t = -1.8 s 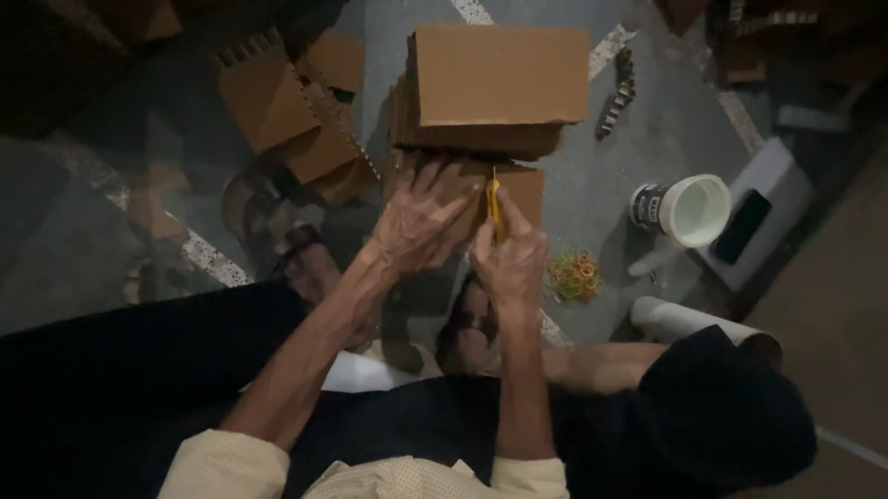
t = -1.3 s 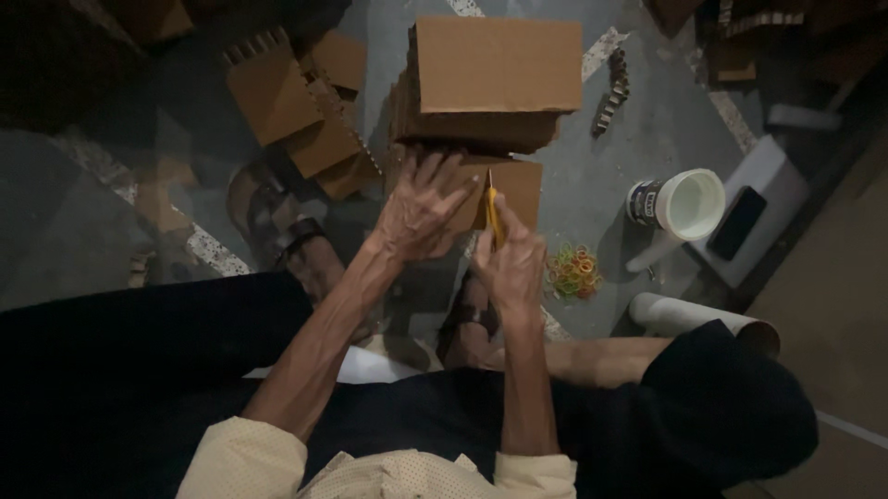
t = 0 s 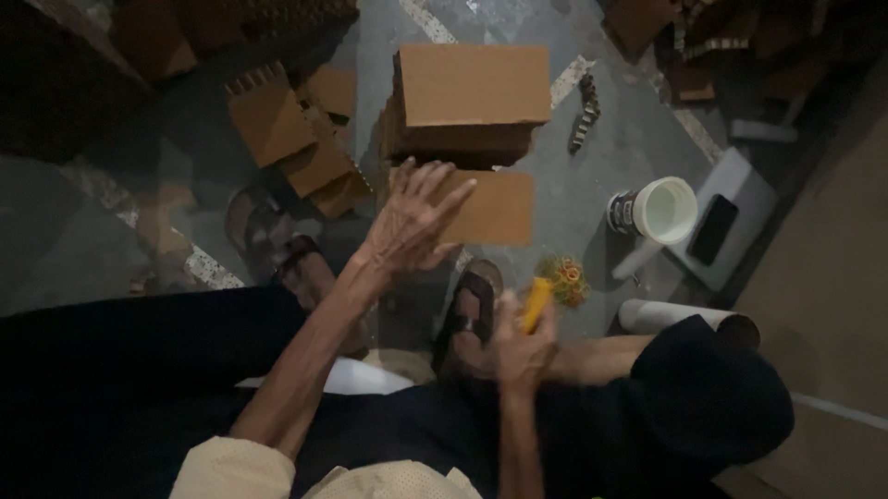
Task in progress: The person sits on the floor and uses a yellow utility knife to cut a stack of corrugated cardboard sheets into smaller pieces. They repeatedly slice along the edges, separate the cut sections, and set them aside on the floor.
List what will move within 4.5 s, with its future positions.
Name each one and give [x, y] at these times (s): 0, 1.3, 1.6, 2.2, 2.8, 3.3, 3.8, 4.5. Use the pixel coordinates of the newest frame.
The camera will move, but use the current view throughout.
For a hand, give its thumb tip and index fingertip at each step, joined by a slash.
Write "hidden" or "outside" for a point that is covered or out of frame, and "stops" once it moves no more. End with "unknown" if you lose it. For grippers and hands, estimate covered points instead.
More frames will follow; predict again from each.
yellow utility knife: [536, 305] [491, 286] [560, 271] [606, 258] [499, 233] [532, 225] [550, 245] [495, 230]
brown corrugated cardboard sheet: [465, 207] [445, 283] [449, 297] [363, 214] [283, 139] stops
brown corrugated cardboard sheet: hidden [454, 187] [454, 187] [454, 187] [454, 187] [439, 183] [458, 182] [371, 197]
left hand: [450, 248]/[472, 180] [468, 278]/[453, 267] [454, 295]/[452, 269] [333, 237]/[321, 185] [429, 227]/[430, 169] [408, 204]/[372, 158] [392, 204]/[382, 184] [384, 187]/[333, 156]
right hand: [509, 296]/[534, 280] [465, 284]/[477, 267] [547, 246]/[536, 250] [578, 237]/[586, 218] [484, 249]/[502, 217] [503, 220]/[525, 215] [549, 227]/[530, 225] [467, 232]/[479, 232]

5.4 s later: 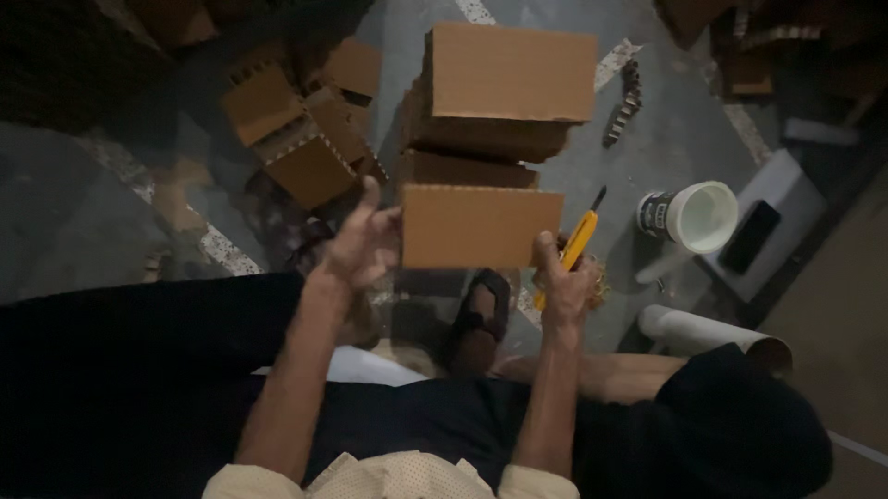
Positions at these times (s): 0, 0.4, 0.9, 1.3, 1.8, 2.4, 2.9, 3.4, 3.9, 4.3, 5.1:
yellow utility knife: [576, 245] [572, 236] [540, 226] [562, 236] [491, 196] [491, 195] [492, 198] [491, 191] [479, 248] [480, 256] [508, 226]
brown corrugated cardboard sheet: [481, 227] [482, 209] [478, 191] stops
left hand: [398, 188]/[429, 195] [425, 207]/[405, 189] [419, 230]/[403, 165] [442, 224]/[416, 164] [447, 223]/[466, 181] [446, 221]/[467, 178] [448, 218]/[468, 177] [447, 219]/[468, 176] [443, 233]/[467, 182] [449, 227]/[474, 178] [463, 239]/[470, 192]
right hand: [544, 235]/[544, 234] [542, 226]/[548, 224] [502, 227]/[540, 213] [535, 231]/[564, 226] [489, 213]/[502, 180] [489, 213]/[499, 186] [489, 218]/[503, 186] [488, 208]/[500, 174] [469, 262]/[484, 236] [470, 270]/[486, 240] [500, 239]/[525, 209]

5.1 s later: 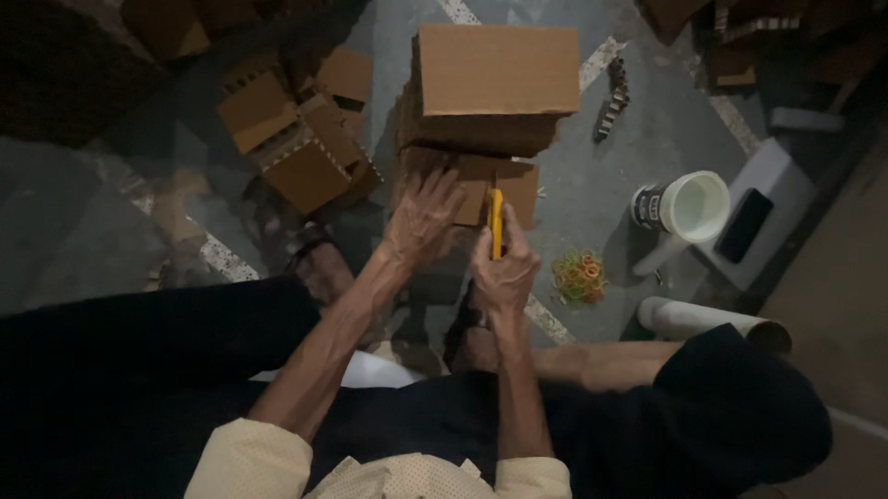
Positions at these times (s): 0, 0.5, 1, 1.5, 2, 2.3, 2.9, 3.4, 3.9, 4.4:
yellow utility knife: [495, 219] [491, 207] [492, 201] [493, 194] [494, 193] [493, 190] [496, 180] [495, 189] [494, 208] [491, 225]
left hand: [454, 236]/[459, 189] [453, 221]/[473, 173] [453, 218]/[474, 167] [450, 215]/[474, 162] [450, 207]/[474, 160] [451, 211]/[474, 159] [454, 221]/[473, 165] [455, 215]/[472, 162] [453, 211]/[471, 162] [450, 209]/[470, 160]
right hand: [488, 232]/[511, 202] [487, 219]/[504, 185] [490, 216]/[506, 180] [488, 211]/[505, 174] [490, 211]/[506, 174] [488, 207]/[505, 171] [492, 192]/[508, 169] [494, 207]/[504, 177] [490, 223]/[503, 187] [488, 245]/[499, 212]

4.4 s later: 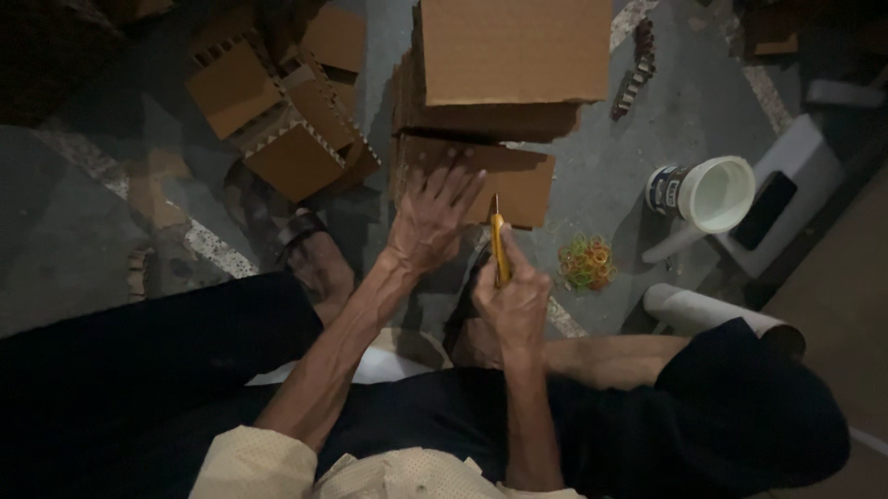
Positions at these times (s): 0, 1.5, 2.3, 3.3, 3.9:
yellow utility knife: [499, 243] [510, 206] [490, 289] [538, 301] [538, 334]
brown corrugated cardboard sheet: [481, 182] [481, 182] [481, 182] [456, 312] [460, 370]
left hand: [455, 221]/[478, 170] [457, 222]/[484, 171] [470, 223]/[483, 174] [471, 291]/[454, 288] [475, 340]/[476, 317]
right hand: [495, 265]/[509, 227] [504, 218]/[524, 182] [482, 299]/[500, 274] [515, 289]/[499, 278] [523, 302]/[524, 291]

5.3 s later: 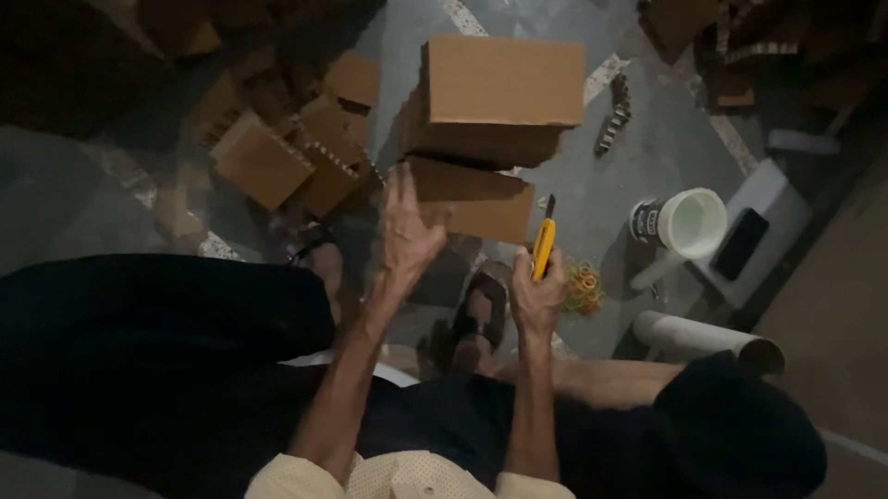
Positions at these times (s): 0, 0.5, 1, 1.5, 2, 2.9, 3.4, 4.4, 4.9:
yellow utility knife: [544, 245] [542, 239] [544, 241] [569, 245] [565, 251] [564, 243] [579, 243] [510, 212] [512, 241]
brown corrugated cardboard sheet: [505, 80] [505, 80] [533, 73] [546, 106] [502, 201] [504, 205] [504, 205] hidden hidden
brown corrugated cardboard sheet: hidden hidden hidden hidden [508, 96] [515, 106] [528, 125] [493, 189] [493, 189]
left hand: [450, 210]/[404, 164] [512, 166]/[473, 54] [522, 132]/[521, 13] [527, 111]/[519, 56] [480, 173]/[484, 148] [476, 120]/[506, 39] [494, 199]/[502, 100] [468, 244]/[484, 173] [469, 243]/[483, 174]
right hand: [526, 248]/[535, 242] [524, 243]/[535, 233] [528, 246]/[537, 234] [549, 248]/[552, 248] [549, 247]/[550, 240] [527, 247]/[559, 231] [562, 233]/[578, 227] [509, 228]/[522, 195] [512, 258]/[514, 228]

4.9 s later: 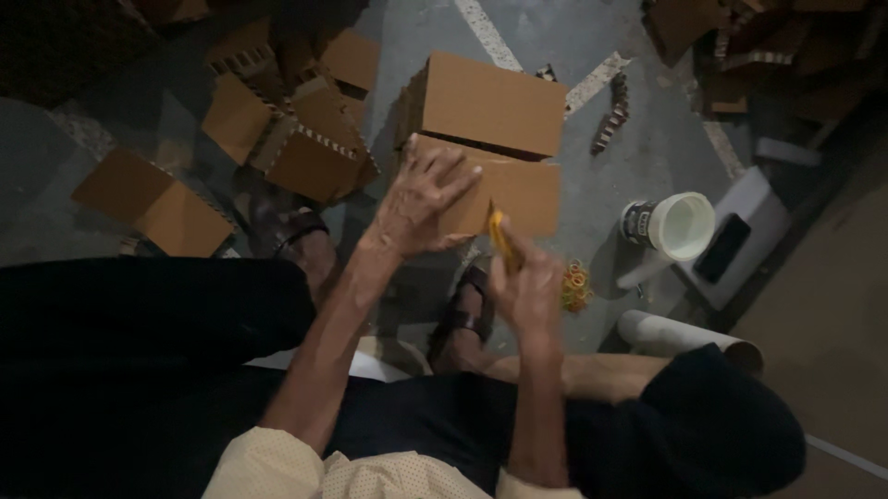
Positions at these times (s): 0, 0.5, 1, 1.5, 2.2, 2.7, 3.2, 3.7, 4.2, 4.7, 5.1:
yellow utility knife: [502, 238] [539, 265] [514, 215] [513, 209] [514, 186] [511, 197] [513, 242] [506, 258] [500, 263] [535, 287] [514, 197]
right hand: [502, 256]/[505, 226] [530, 282]/[550, 244] [510, 228]/[527, 191] [510, 223]/[524, 187] [514, 205]/[520, 167] [515, 214]/[519, 176] [513, 262]/[518, 224] [503, 271]/[514, 237] [495, 274]/[506, 241] [526, 303]/[543, 267] [511, 210]/[523, 174]

